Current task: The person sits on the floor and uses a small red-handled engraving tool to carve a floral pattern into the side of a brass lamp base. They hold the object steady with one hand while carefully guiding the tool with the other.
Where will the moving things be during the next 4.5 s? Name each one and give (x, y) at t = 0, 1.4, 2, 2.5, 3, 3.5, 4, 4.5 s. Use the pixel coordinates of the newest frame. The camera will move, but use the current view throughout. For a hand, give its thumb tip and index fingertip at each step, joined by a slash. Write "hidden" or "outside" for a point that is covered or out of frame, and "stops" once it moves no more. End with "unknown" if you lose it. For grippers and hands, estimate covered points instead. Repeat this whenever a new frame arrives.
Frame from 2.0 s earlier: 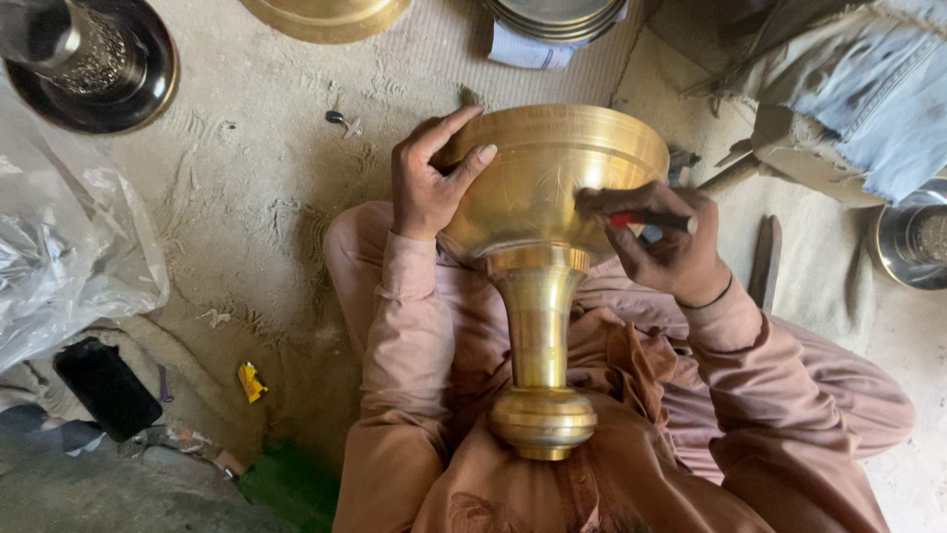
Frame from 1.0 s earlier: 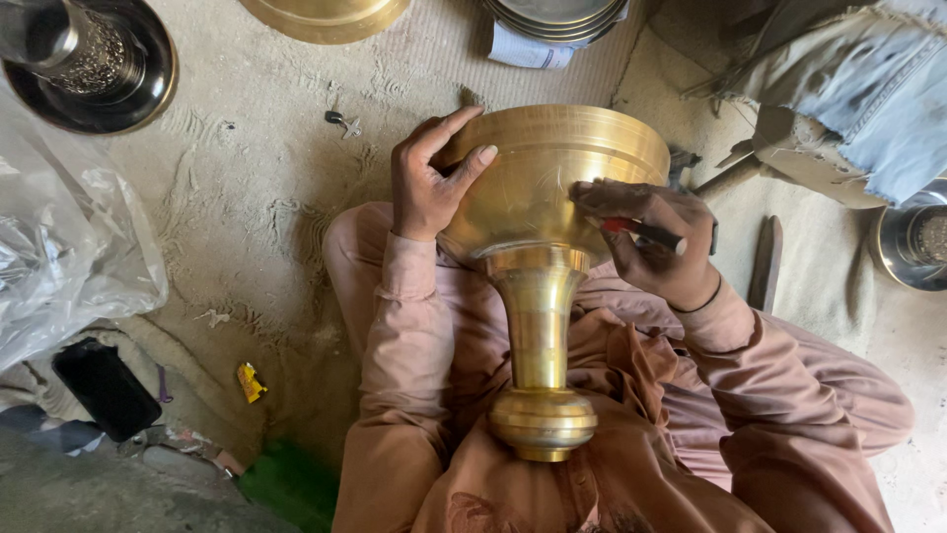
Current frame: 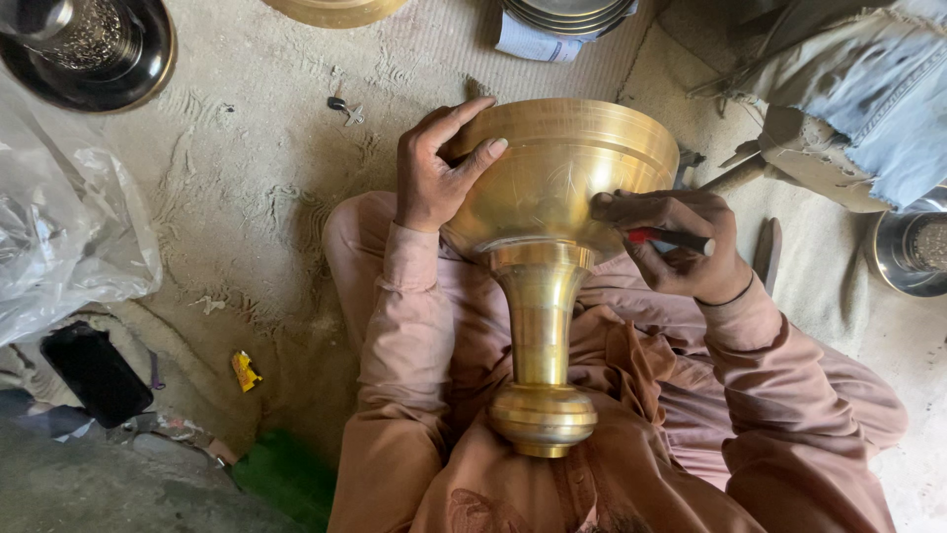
red-handled engraving tool: (644, 235) (623, 216) (632, 234) (629, 241) (610, 239) (602, 250) (597, 255) (577, 269)
right hand: (624, 233)/(617, 216) (600, 217)/(608, 205) (612, 233)/(614, 213) (598, 215)/(609, 218) (577, 208)/(593, 216) (567, 225)/(584, 233) (566, 240)/(588, 244) (546, 246)/(564, 250)

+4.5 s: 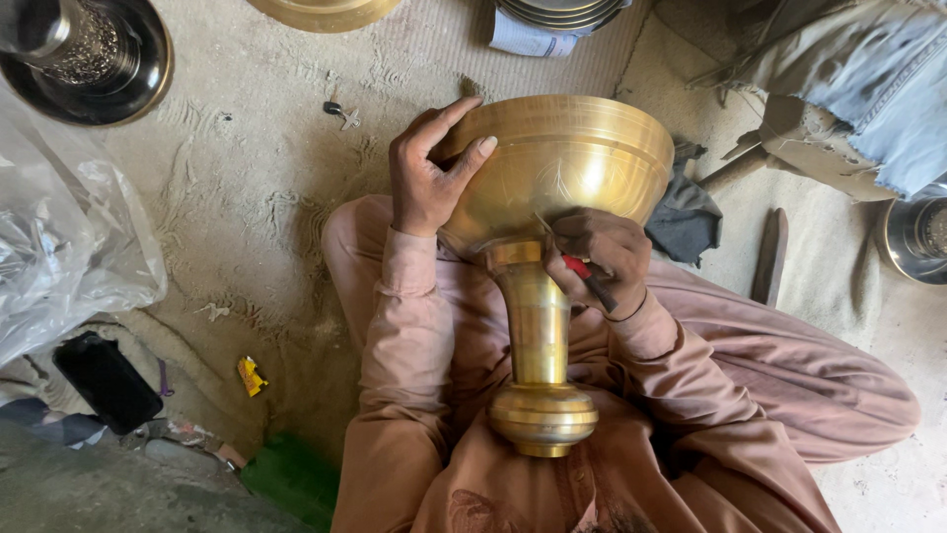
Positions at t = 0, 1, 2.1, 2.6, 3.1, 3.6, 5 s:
red-handled engraving tool: (577, 266) (600, 259) (636, 233) (620, 234) (624, 231) (632, 242) (628, 248)
right hand: (545, 243)/(564, 247) (570, 227)/(590, 242) (609, 217)/(619, 204) (594, 220)/(609, 214) (600, 222)/(607, 209) (613, 229)/(611, 216) (608, 239)/(611, 231)

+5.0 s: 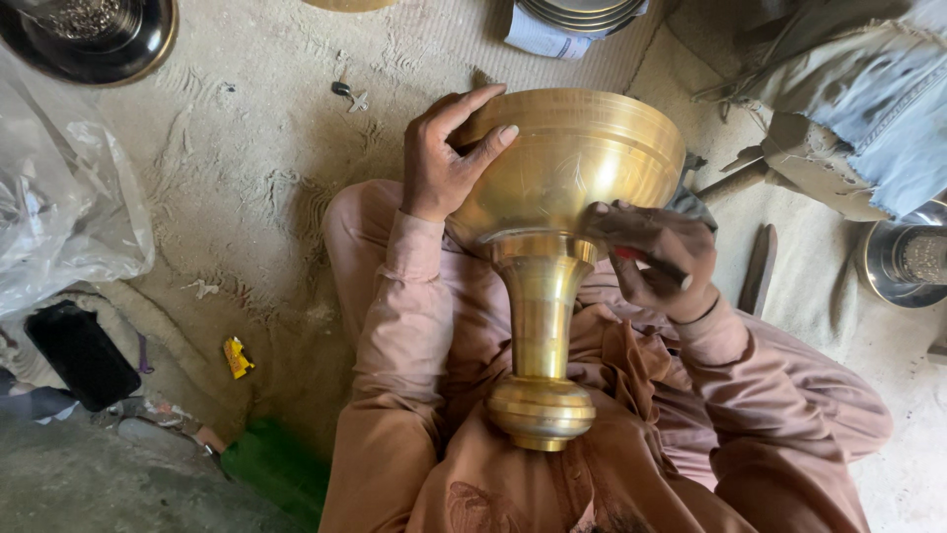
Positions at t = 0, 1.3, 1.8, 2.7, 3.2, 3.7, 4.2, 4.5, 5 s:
red-handled engraving tool: (629, 252) (601, 270) (593, 273) (569, 365) (581, 340) (615, 230) (636, 209) (631, 216) (612, 238)
left hand: (513, 129)/(498, 88) (504, 137)/(488, 94) (500, 138)/(487, 94) (424, 159)/(427, 148) (507, 130)/(486, 115) (517, 138)/(496, 99) stops
right hand: (610, 242)/(614, 234) (574, 242)/(589, 252) (564, 245)/(582, 253) (537, 361)/(553, 359) (549, 333)/(565, 334) (582, 213)/(593, 209) (603, 184)/(615, 197) (595, 193)/(610, 206) (576, 216)/(588, 219)

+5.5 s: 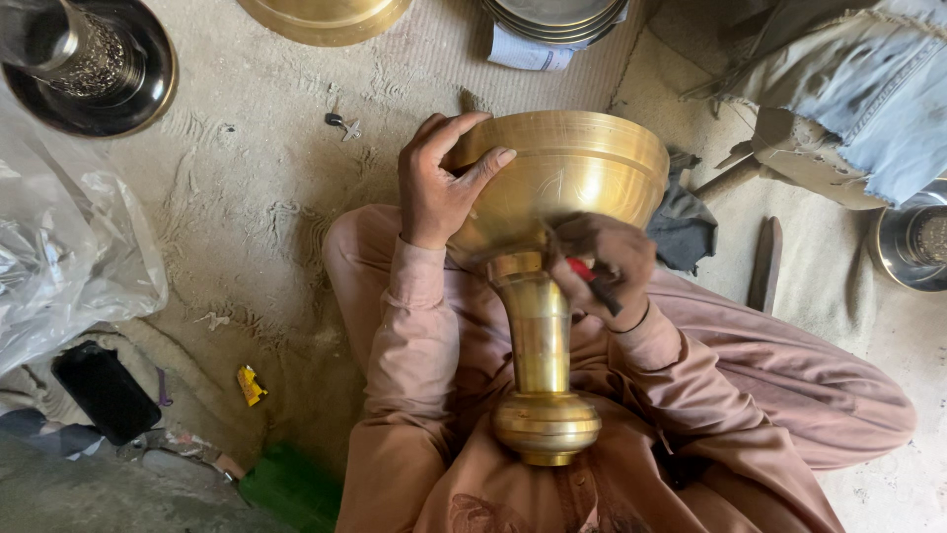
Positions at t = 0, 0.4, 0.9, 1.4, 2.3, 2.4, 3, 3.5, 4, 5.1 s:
red-handled engraving tool: (582, 269) (566, 277) (632, 215) (620, 203) (620, 214) (622, 218) (629, 232) (633, 238) (614, 220) (621, 236)
right hand: (553, 254)/(575, 259) (539, 258)/(556, 259) (605, 206)/(610, 198) (589, 199)/(604, 189) (595, 215)/(602, 199) (597, 221)/(605, 205) (603, 234)/(605, 218) (614, 236)/(612, 220) (591, 213)/(599, 201) (604, 238)/(605, 221)

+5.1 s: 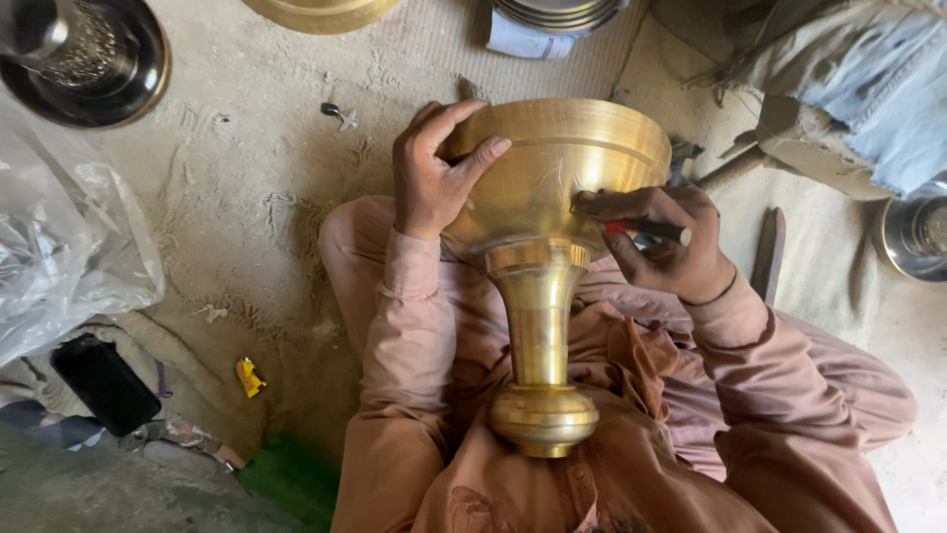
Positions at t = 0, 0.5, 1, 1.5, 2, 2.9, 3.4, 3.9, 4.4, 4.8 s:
red-handled engraving tool: (621, 227) (629, 239) (611, 251) (607, 242) (595, 256) (573, 270) (585, 273) (593, 264) (573, 277) (587, 272)
right hand: (603, 228)/(605, 211) (617, 236)/(615, 225) (585, 229)/(597, 232) (576, 213)/(589, 221) (565, 235)/(585, 242) (543, 242)/(567, 252) (554, 245)/(571, 252) (567, 234)/(582, 243) (545, 256)/(563, 255) (557, 254)/(571, 255)

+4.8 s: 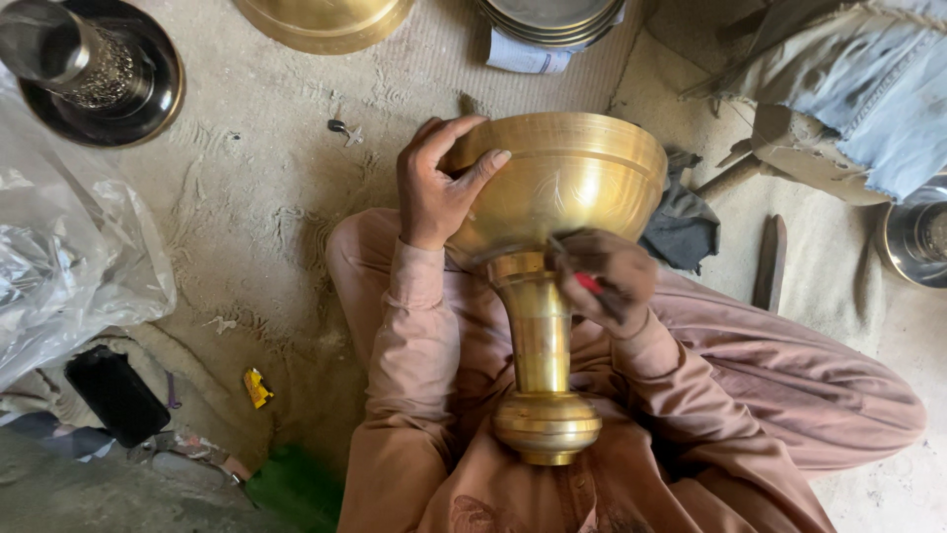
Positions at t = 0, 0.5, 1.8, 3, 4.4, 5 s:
red-handled engraving tool: (587, 281) (617, 256) (622, 257) (615, 250) (590, 283) (579, 286)
right hand: (557, 264)/(571, 265) (589, 243)/(598, 238) (607, 244)/(605, 234) (596, 243)/(592, 228) (565, 253)/(579, 263) (551, 258)/(569, 266)

